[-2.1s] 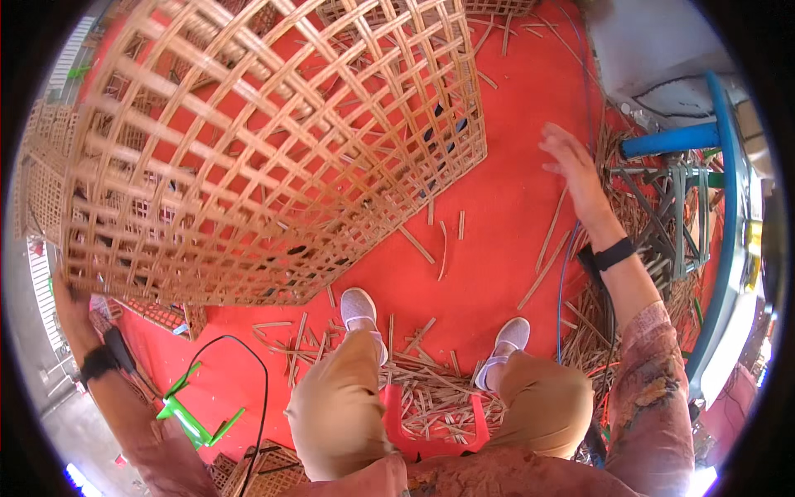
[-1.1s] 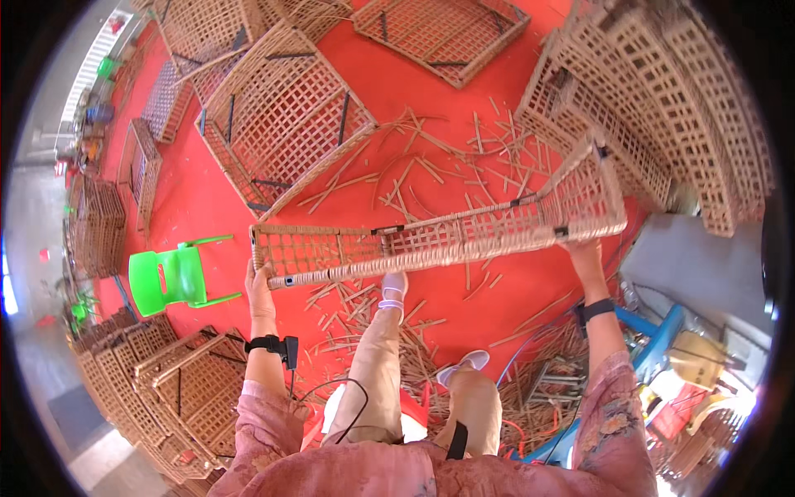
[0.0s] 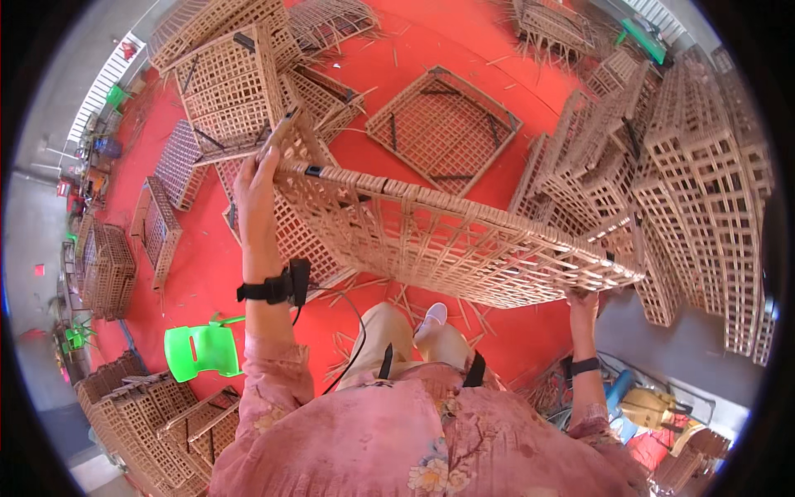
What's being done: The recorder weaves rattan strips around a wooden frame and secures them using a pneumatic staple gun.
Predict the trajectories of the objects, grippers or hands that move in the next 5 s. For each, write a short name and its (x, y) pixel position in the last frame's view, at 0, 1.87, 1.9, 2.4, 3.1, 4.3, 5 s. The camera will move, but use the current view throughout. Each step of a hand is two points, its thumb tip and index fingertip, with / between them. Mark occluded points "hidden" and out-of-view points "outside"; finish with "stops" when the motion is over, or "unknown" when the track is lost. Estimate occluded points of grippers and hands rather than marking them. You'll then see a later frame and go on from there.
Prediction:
woven rattan tray with trimmed edges: (441, 239) (430, 147) stops
woven rattan tray with loose strip ends: (296, 234) (296, 234) (296, 234) (296, 234) (296, 234) (306, 221) (291, 227)
left hand: (267, 152)/(272, 158) (324, 235)/(324, 233) (325, 230)/(325, 230) (307, 253)/(308, 249) (318, 293)/(318, 292) (435, 400)/(443, 397) (386, 371)/(391, 369)
right hand: (567, 289)/(577, 274) (492, 257)/(492, 256) (493, 258)/(494, 256) (497, 240)/(500, 238) (493, 268)/(492, 267) (319, 145)/(309, 136) (294, 142)/(291, 136)

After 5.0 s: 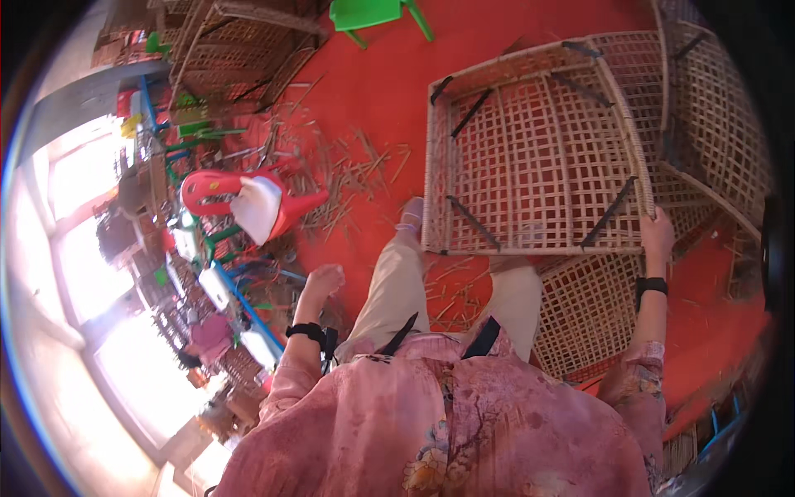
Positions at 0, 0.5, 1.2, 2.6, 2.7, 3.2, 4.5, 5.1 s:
woven rattan tray with loose strip ends: (537, 155) (522, 167) (460, 299) (413, 284) (416, 285) (406, 307) (384, 298) (390, 290)
left hand: (335, 272)/(338, 272) (322, 180)/(332, 174) (327, 235)/(336, 221) (371, 264)/(380, 256) (371, 264)/(379, 256) (362, 265)/(364, 259) (269, 257)/(283, 255) (271, 245)/(280, 251)
right hand: (646, 216)/(656, 208) (635, 245)/(641, 242) (410, 385)/(420, 384) (339, 379)/(335, 399) (341, 379)/(337, 399) (342, 387)/(347, 393) (319, 347)/(334, 354) (340, 380)/(341, 394)

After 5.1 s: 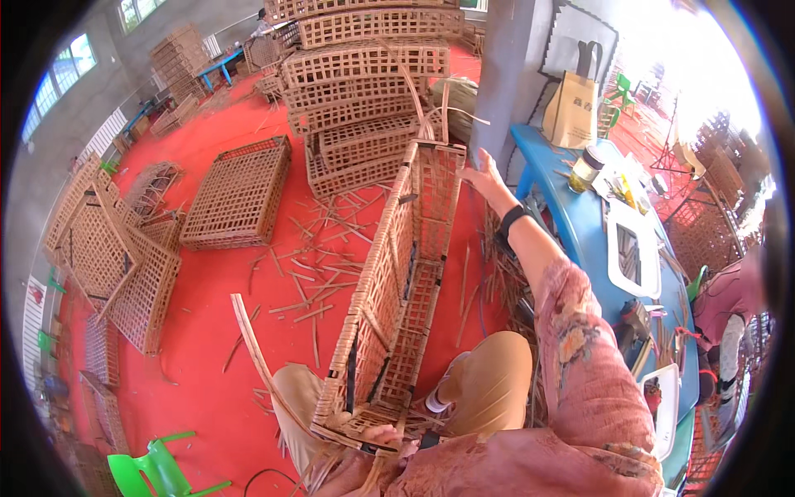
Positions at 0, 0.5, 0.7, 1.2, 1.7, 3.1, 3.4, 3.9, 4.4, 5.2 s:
woven rattan tray with loose strip ends: (391, 292) (380, 294) (380, 283) (384, 274) (392, 301) (409, 316) (393, 318) (379, 360) (375, 362) (363, 360)
left hand: (396, 457)/(389, 438) (355, 444)/(347, 424) (284, 388)/(273, 372) (245, 260)/(242, 252) (237, 323)/(229, 316) (448, 403)/(446, 383) (415, 393)/(411, 379) (398, 407)/(413, 383) (385, 362)/(415, 362) (397, 370)/(411, 371)
right hand: (457, 172)/(480, 149) (477, 167)/(489, 170) (507, 192)/(519, 198) (498, 280)/(498, 273) (545, 202)/(520, 208) (526, 336)/(495, 322) (500, 345)/(473, 332) (428, 420)/(428, 407) (388, 407)/(375, 410) (402, 379)/(388, 382)

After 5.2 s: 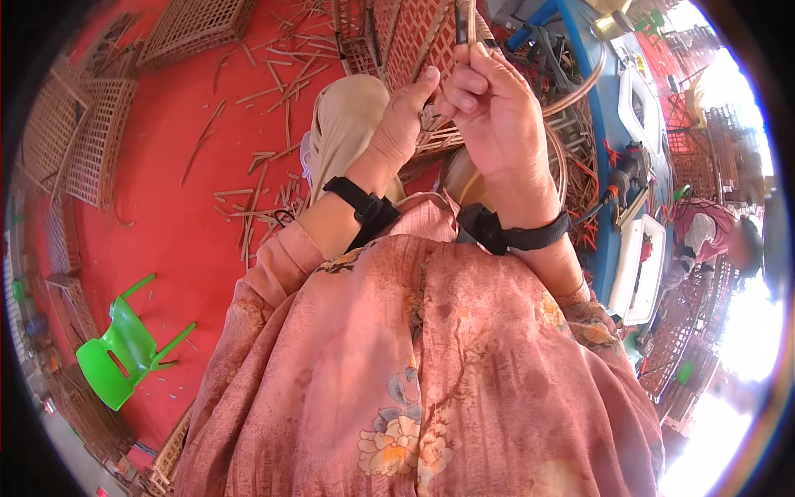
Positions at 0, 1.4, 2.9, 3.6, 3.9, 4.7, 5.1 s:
woven rattan tray with loose strip ends: (410, 50) (429, 60) (426, 60) (423, 60) (423, 57) (428, 58) (432, 66)
left hand: (437, 83)/(451, 91) (448, 148)/(438, 107) (448, 133)/(440, 112) (442, 134)/(439, 111) (436, 132)/(437, 109) (434, 94)/(436, 102) outside/(413, 16)
right hand: (480, 52)/(460, 54) (472, 153)/(468, 175) (469, 129)/(462, 150) (461, 131)/(450, 148) (457, 130)/(446, 145) (447, 145)/(446, 159) (486, 115)/(482, 108)

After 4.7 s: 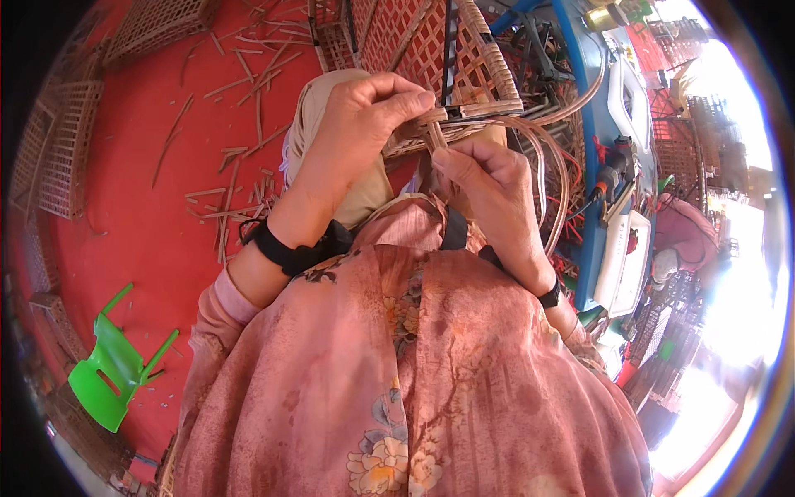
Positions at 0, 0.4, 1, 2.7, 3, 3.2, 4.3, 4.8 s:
woven rattan tray with loose strip ends: (420, 52) (426, 62) (427, 65) outside outside outside outside outside
left hand: (428, 96)/(429, 103) outside/(405, 4) (422, 127)/(394, 94) outside outside unknown
right hand: (442, 154)/(439, 168) (489, 125)/(483, 114) (549, 128)/(536, 85) (472, 26)/(498, 30) (440, 7)/(468, 8) (424, 1)/outside (398, 93)/(424, 82) (395, 86)/(411, 79)

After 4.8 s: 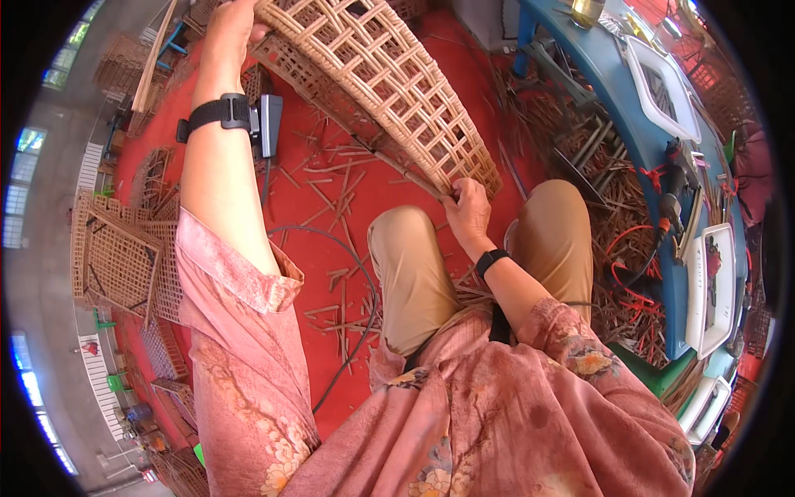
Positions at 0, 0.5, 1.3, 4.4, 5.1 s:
woven rattan tray with loose strip ends: (366, 93) (367, 101) (361, 108) (354, 178) (379, 151)
left hand: outside outside/(230, 3) (209, 10)/(209, 14) unknown
right hand: (447, 198)/(457, 187) (477, 215)/(468, 217) (470, 202)/(455, 198) (454, 210)/(439, 211) (460, 219)/(444, 225)

